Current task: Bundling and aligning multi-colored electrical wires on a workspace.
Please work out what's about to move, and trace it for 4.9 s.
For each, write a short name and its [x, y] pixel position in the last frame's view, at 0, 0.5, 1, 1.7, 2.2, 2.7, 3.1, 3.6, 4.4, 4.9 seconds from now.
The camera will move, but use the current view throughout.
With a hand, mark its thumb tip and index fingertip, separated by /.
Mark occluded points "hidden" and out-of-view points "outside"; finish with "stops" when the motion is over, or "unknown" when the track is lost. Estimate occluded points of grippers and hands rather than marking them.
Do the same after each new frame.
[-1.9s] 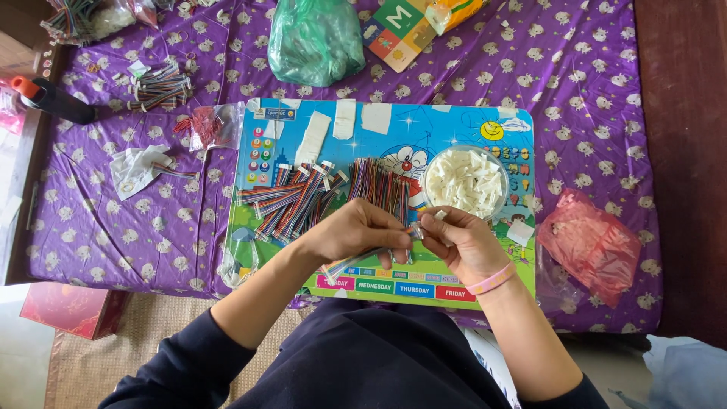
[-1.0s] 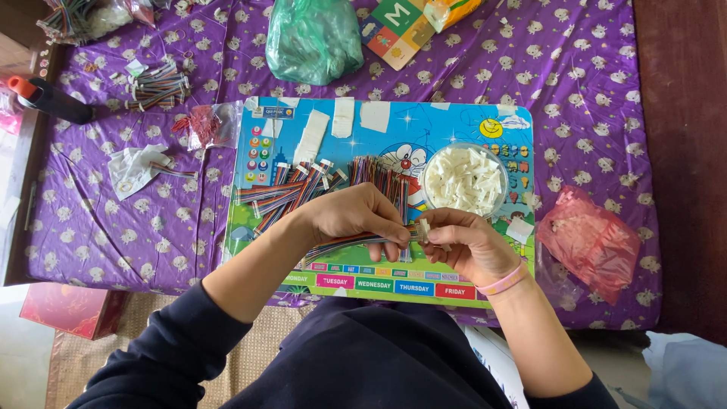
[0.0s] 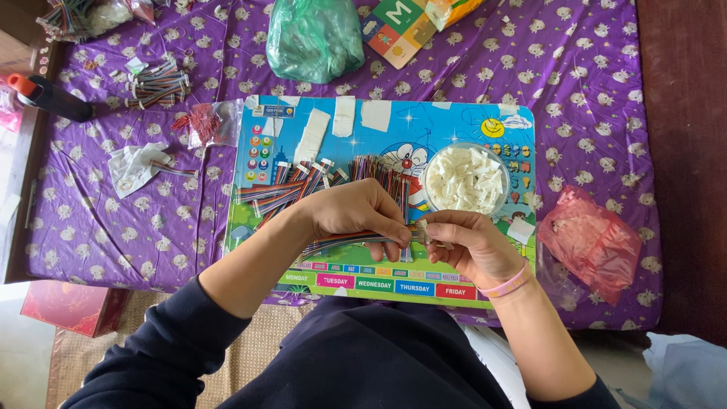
multi-colored wire bundle: [354, 239] [354, 241] [357, 243] [362, 240] [374, 228] [359, 227] [315, 186] [310, 194] stops
multi-colored wire bundle: hidden hidden hidden hidden hidden hidden [402, 215] [411, 214] [401, 183] [399, 177]
small white connector: [423, 229] [419, 231] [412, 229] [417, 228] [421, 219] [405, 214] [336, 169] stops
left hand: [409, 241]/[408, 245] [409, 245]/[409, 248] [406, 239]/[404, 249] [401, 231]/[403, 248] [406, 223]/[401, 239] [396, 218]/[391, 231] [329, 185]/[319, 167] [385, 230]/[386, 228] [415, 214]/[408, 227] [426, 206]/[424, 221]
right hand: [433, 232]/[420, 225] [428, 233]/[419, 227] [414, 233]/[411, 228] [417, 230]/[416, 226] [424, 220]/[422, 217] [412, 220]/[407, 227] [393, 255]/[412, 251] [406, 251]/[425, 245] [409, 236]/[407, 244] [407, 230]/[415, 248]

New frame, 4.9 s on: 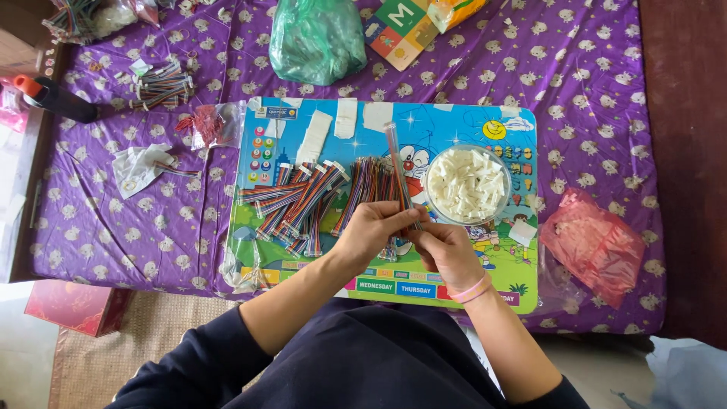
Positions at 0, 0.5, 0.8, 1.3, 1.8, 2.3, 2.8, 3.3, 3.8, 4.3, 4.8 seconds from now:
multi-colored wire bundle: [400, 180] [383, 211] [392, 247] [390, 244] [374, 233] [367, 249] [366, 248] [356, 246] stops
left hand: [426, 208]/[424, 223] [398, 165]/[407, 172] [424, 220]/[420, 225] [421, 221]/[415, 225] [409, 201]/[411, 206] [410, 232]/[414, 235] [411, 239]/[415, 242] [406, 241]/[409, 246] stops
right hand: [408, 232]/[415, 249] [405, 237]/[410, 264] [426, 187]/[422, 206] [426, 181]/[437, 224] [439, 188]/[429, 192] [426, 217]/[417, 207] [419, 236]/[412, 228] [428, 235]/[418, 225] [429, 234]/[419, 224] [425, 235]/[416, 225] [419, 240]/[413, 231]

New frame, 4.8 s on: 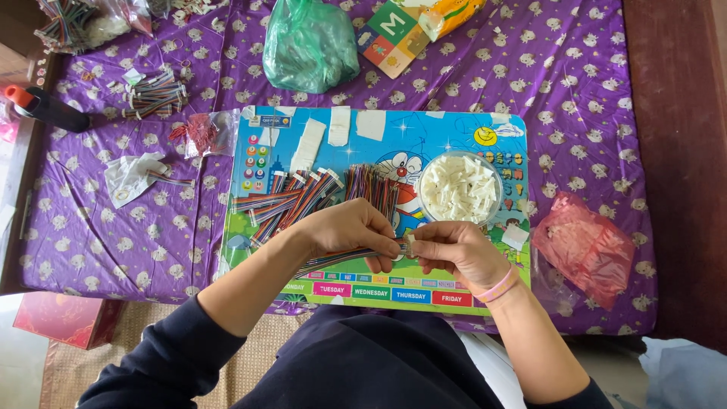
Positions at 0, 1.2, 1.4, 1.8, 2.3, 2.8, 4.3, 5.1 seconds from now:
multi-colored wire bundle: [350, 254] [349, 257] [355, 250] [353, 245] [294, 203] [286, 206] stops
multi-colored wire bundle: hidden hidden hidden hidden hidden [380, 215] [381, 220] [380, 266]
left hand: [400, 253]/[399, 256] [390, 248]/[392, 263] [397, 242]/[396, 261] [397, 236]/[384, 249] [315, 183]/[312, 178] [363, 246]/[353, 258] [369, 163]/[383, 166] [418, 229]/[417, 232]
right hand: [414, 246]/[408, 238] [403, 250]/[403, 246] [411, 243]/[410, 238] [407, 237]/[406, 234] [374, 242]/[396, 245] [369, 249]/[373, 266] [392, 267]/[395, 279] [416, 199]/[416, 224]

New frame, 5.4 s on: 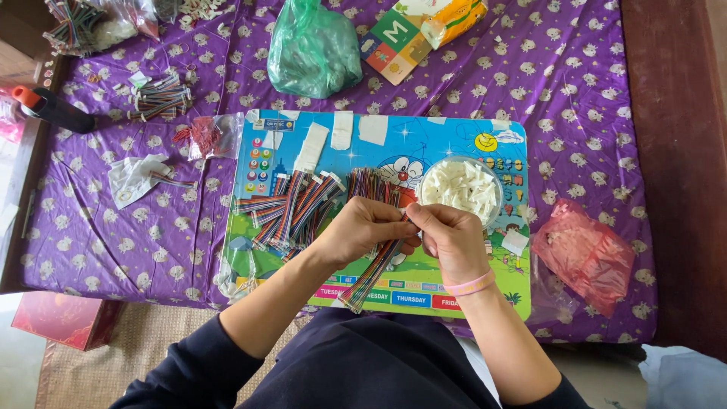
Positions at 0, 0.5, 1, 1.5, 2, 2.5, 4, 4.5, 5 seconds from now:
multi-colored wire bundle: [379, 262] [364, 247] [357, 257] [352, 255] [350, 255] [346, 253] [349, 252] [351, 245] [350, 243]
left hand: [413, 230]/[411, 235] [397, 218]/[401, 225] [405, 248]/[407, 255] [402, 251]/[404, 255] [400, 254]/[401, 259] [400, 251]/[398, 252] [398, 245]/[394, 263] [397, 243]/[382, 257] [392, 236]/[388, 248]
right hand: [411, 204]/[409, 220] [425, 228]/[414, 195] [405, 248]/[399, 234] [424, 244]/[414, 237] [424, 245]/[414, 238] [416, 245]/[410, 240] [406, 247]/[404, 244] stops

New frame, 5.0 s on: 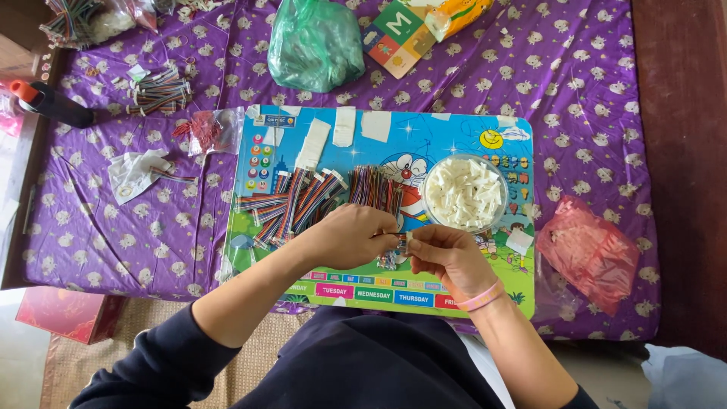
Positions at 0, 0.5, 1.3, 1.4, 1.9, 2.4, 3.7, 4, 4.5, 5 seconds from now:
multi-colored wire bundle: [354, 243] [321, 200] [302, 202] stops
multi-colored wire bundle: hidden hidden hidden hidden hidden [384, 214] [391, 177] [397, 181] [387, 187] [383, 202]
small white connector: [408, 239] [355, 181] hidden hidden hidden hidden hidden hidden hidden hidden
left hand: [397, 236]/[393, 248] [345, 194]/[347, 204] [378, 243]/[375, 252] [377, 237]/[377, 247] [369, 227]/[372, 237] [377, 220]/[378, 238] [412, 214]/[411, 228] [420, 211]/[422, 224] [403, 195]/[411, 204] [375, 157]/[388, 162]
right hand: [410, 242]/[408, 240] [407, 235]/[402, 231] [451, 211]/[451, 204] [453, 208]/[452, 208] [447, 203]/[451, 206] [388, 233]/[391, 243] [404, 228]/[412, 242] [407, 234]/[412, 246] [401, 243]/[408, 258] [404, 251]/[409, 264]

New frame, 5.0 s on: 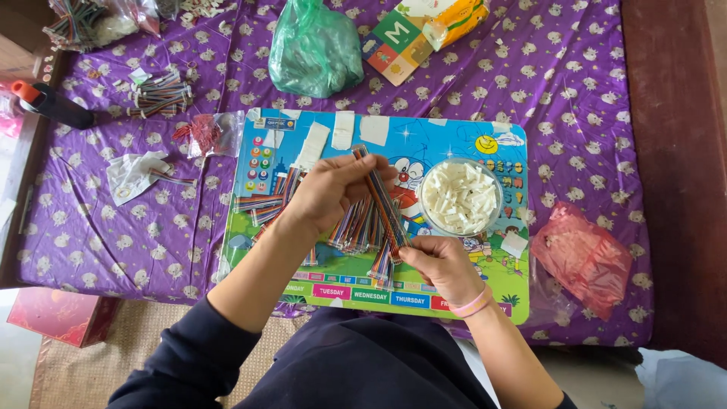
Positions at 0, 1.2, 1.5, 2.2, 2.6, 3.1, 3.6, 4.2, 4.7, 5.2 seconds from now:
multi-colored wire bundle: [381, 202] [383, 254] [384, 254] [365, 252] [367, 264] [368, 261] [356, 261] [353, 260] [350, 257] [351, 253]
small white connector: hidden hidden hidden hidden hidden [406, 237] [414, 244] [417, 246] [413, 245] [411, 241]
left hand: [373, 158]/[386, 163] [412, 227]/[405, 231] [418, 228]/[417, 232] [402, 236]/[407, 238] [406, 249]/[410, 252] [408, 252]/[412, 259] [399, 255]/[403, 260] [401, 256]/[403, 260] [398, 255]/[400, 257] [398, 251]/[397, 256]
right hand: [401, 251]/[405, 264] [427, 204]/[410, 210] [412, 201]/[409, 207] [416, 236]/[412, 209] [414, 242]/[405, 226] [416, 245]/[405, 229] [423, 248]/[411, 240] [428, 246]/[416, 238] [423, 247]/[412, 240] [416, 246]/[410, 242]

